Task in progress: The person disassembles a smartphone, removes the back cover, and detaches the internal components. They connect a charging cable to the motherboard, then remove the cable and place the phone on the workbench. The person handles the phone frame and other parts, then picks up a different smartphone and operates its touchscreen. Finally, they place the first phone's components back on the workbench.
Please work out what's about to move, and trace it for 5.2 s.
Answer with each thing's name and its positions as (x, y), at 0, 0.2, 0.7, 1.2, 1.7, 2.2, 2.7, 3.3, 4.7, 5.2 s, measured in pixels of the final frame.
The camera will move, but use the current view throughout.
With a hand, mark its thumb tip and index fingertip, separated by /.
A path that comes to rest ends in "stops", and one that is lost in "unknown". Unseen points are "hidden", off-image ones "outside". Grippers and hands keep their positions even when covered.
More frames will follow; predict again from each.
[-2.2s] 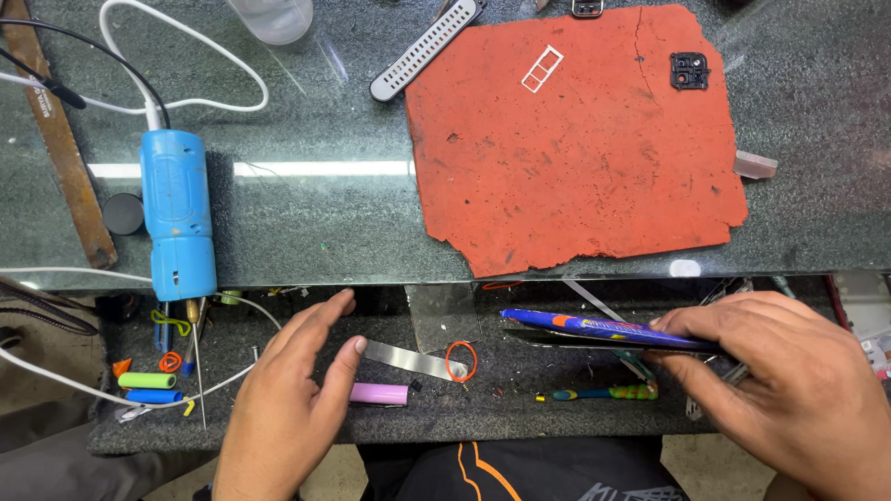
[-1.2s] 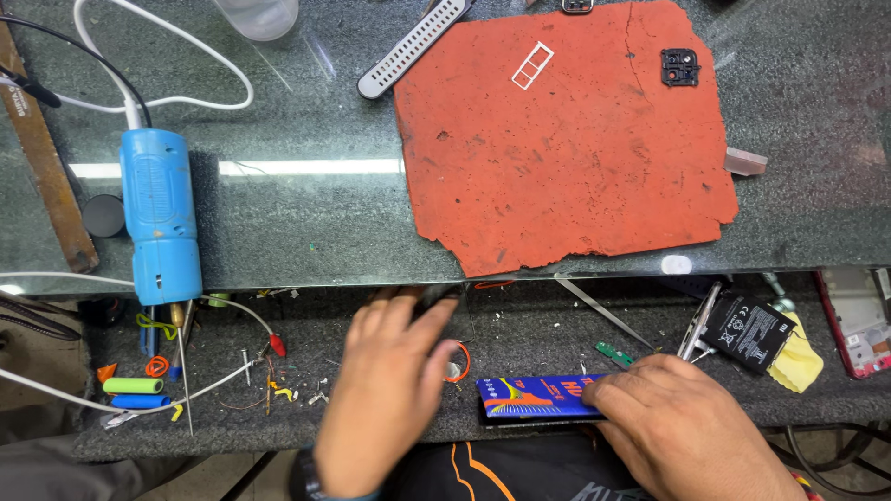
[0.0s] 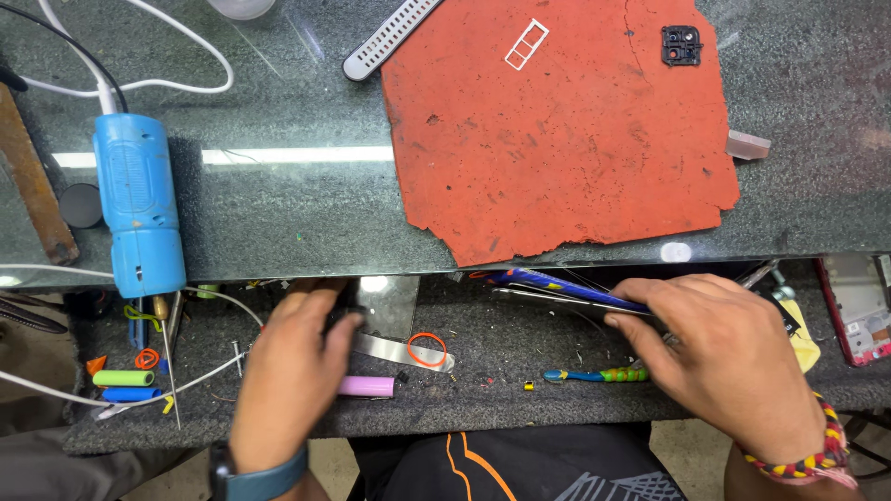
blue screen protector packet: (578, 289) (570, 291) (546, 343) (504, 346) (501, 299) (491, 281) (487, 300) (407, 313) (468, 297) (468, 297)
phone display with long orange flex cable: (571, 299) (564, 300) (530, 299) (494, 299) (546, 326) (543, 315) (523, 354) (505, 316) (431, 339) (461, 328)
phone display with silver back and short flex cable: hidden hidden hidden hidden hidden (537, 319) hidden hidden (580, 359) (589, 386)
left hand: (357, 320)/(335, 296) (317, 318)/(310, 291) (333, 324)/(320, 296) (409, 371)/(411, 301) (405, 312)/(402, 288) (397, 304)/(389, 286) (404, 322)/(403, 309) (382, 327)/(360, 299) (430, 447)/(436, 294) (466, 454)/(482, 319)
right hand: (613, 321)/(623, 294) (610, 322)/(618, 293) (576, 398)/(567, 362) (554, 388)/(542, 366) (587, 350)/(615, 287) (591, 344)/(592, 315) (580, 363)/(567, 340) (552, 328)/(560, 284) (647, 417)/(653, 289) (673, 417)/(625, 296)

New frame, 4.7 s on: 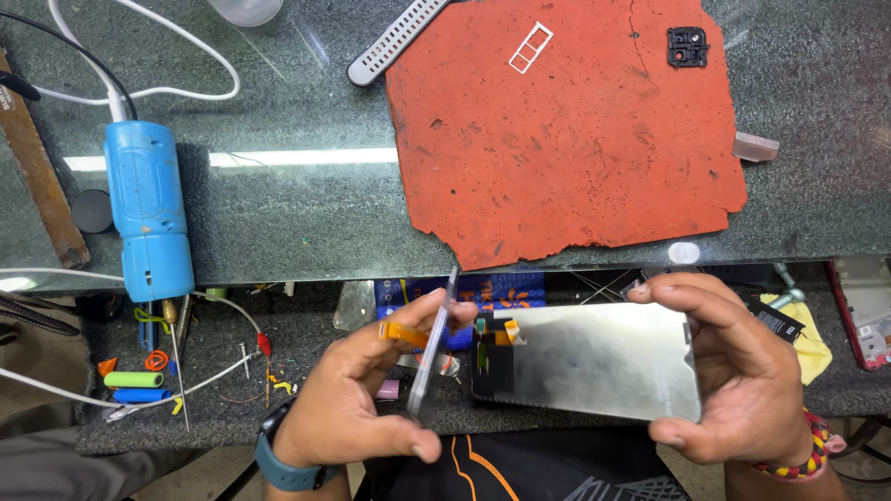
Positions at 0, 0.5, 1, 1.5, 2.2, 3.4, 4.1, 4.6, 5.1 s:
blue screen protector packet: (476, 294) (476, 294) (476, 294) (476, 294) (515, 309) (405, 296) (395, 307) stops
phone display with long orange flex cable: (433, 344) (463, 333) (541, 392) (455, 328) (430, 316) (277, 311) stops
phone display with silver back and short flex cable: (585, 362) (593, 389) (621, 374) (515, 316) (482, 309) (363, 300) stops
white phone mid-frame: (633, 284) (633, 284) (633, 284) (618, 329) (859, 334) (806, 157) stops
small yellow component: (534, 379) (534, 379) (534, 379) (534, 379) (534, 379) (534, 379) (529, 373) (524, 368) (497, 325)
green, yellow and blue wrapped tool: (579, 382) (579, 382) (579, 382) (579, 382) (579, 382) (603, 371) (671, 301) stops
left hand: (433, 449)/(439, 296) (469, 457)/(485, 321) (518, 461)/(517, 337) (436, 372)/(446, 284) (436, 358)/(431, 288) (459, 372)/(458, 317) (526, 374)/(523, 371) (521, 378)/(526, 362) (512, 337)/(503, 323)
right hand: (652, 422)/(660, 291) (678, 422)/(630, 297) (635, 431)/(591, 306) (648, 364)/(629, 284) (823, 421)/(817, 272) (630, 392)/(619, 361) (620, 352)/(617, 326) (584, 374)/(571, 354) (580, 351)/(576, 334)

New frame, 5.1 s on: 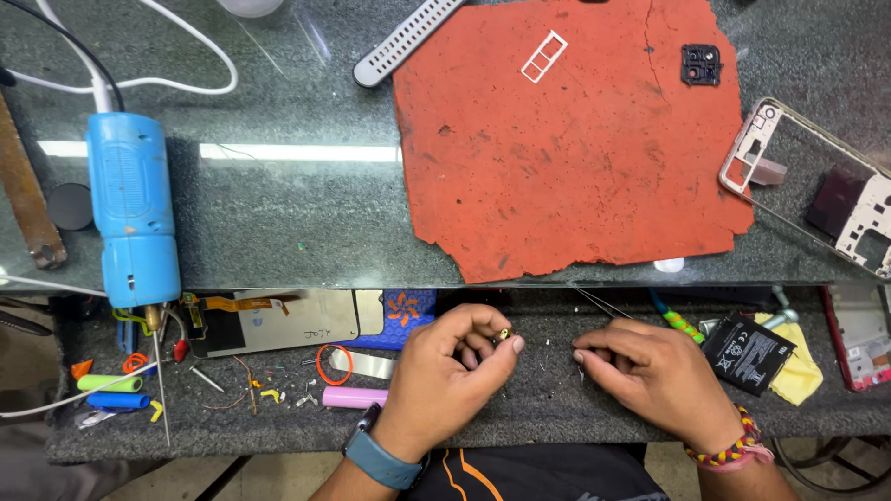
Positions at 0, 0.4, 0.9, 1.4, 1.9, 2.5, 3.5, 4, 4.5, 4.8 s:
white phone mid-frame: (817, 189) (817, 189) (817, 189) (817, 189) (817, 189) (817, 189) (817, 189) (817, 189) (847, 164) (702, 249)
small yellow component: (503, 334) (520, 346) (516, 340) (513, 331) (512, 335) (439, 302) (425, 274) (421, 274) (487, 293) hidden
left hand: (518, 347)/(508, 332) (528, 363)/(517, 343) (519, 353)/(516, 339) (514, 347)/(510, 331) (509, 342)/(506, 337) (451, 316)/(433, 307) (437, 283)/(414, 283) (431, 283)/(409, 285) (489, 317)/(478, 311) (486, 319)/(476, 312)
right hand: (582, 361)/(578, 345) (586, 353)/(581, 333) (578, 348)/(580, 329) (566, 337)/(566, 314) (567, 331)/(567, 309) (569, 329)/(569, 308) (573, 335)/(573, 312) (580, 343)/(575, 319) (797, 234)/(814, 208) (777, 247)/(779, 220)

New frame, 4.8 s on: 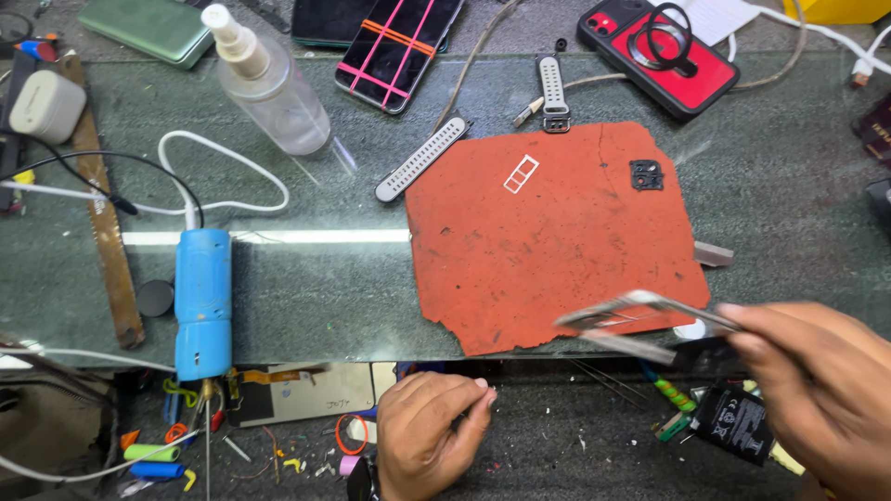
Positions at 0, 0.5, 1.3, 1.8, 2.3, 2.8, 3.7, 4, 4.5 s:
white phone mid-frame: (661, 331) (589, 312) (591, 320) (563, 295) (556, 282) stops
metal tweezers: (610, 383) (610, 383) (606, 379) (674, 463) (574, 421) (553, 412) (564, 419) (557, 405) (571, 410)
left hand: (490, 395)/(480, 387) (505, 365)/(482, 334) (528, 366)/(499, 251) (535, 366)/(485, 253) (521, 368)/(469, 251) (517, 363)/(462, 250) stops
right hand: (735, 330)/(733, 308) (675, 314)/(682, 293) (614, 409)/(615, 376) (622, 469)/(642, 465) (529, 391)/(550, 400) (517, 381)/(537, 389) (521, 385)/(544, 396) (517, 377)/(540, 383) (523, 382)/(547, 387)

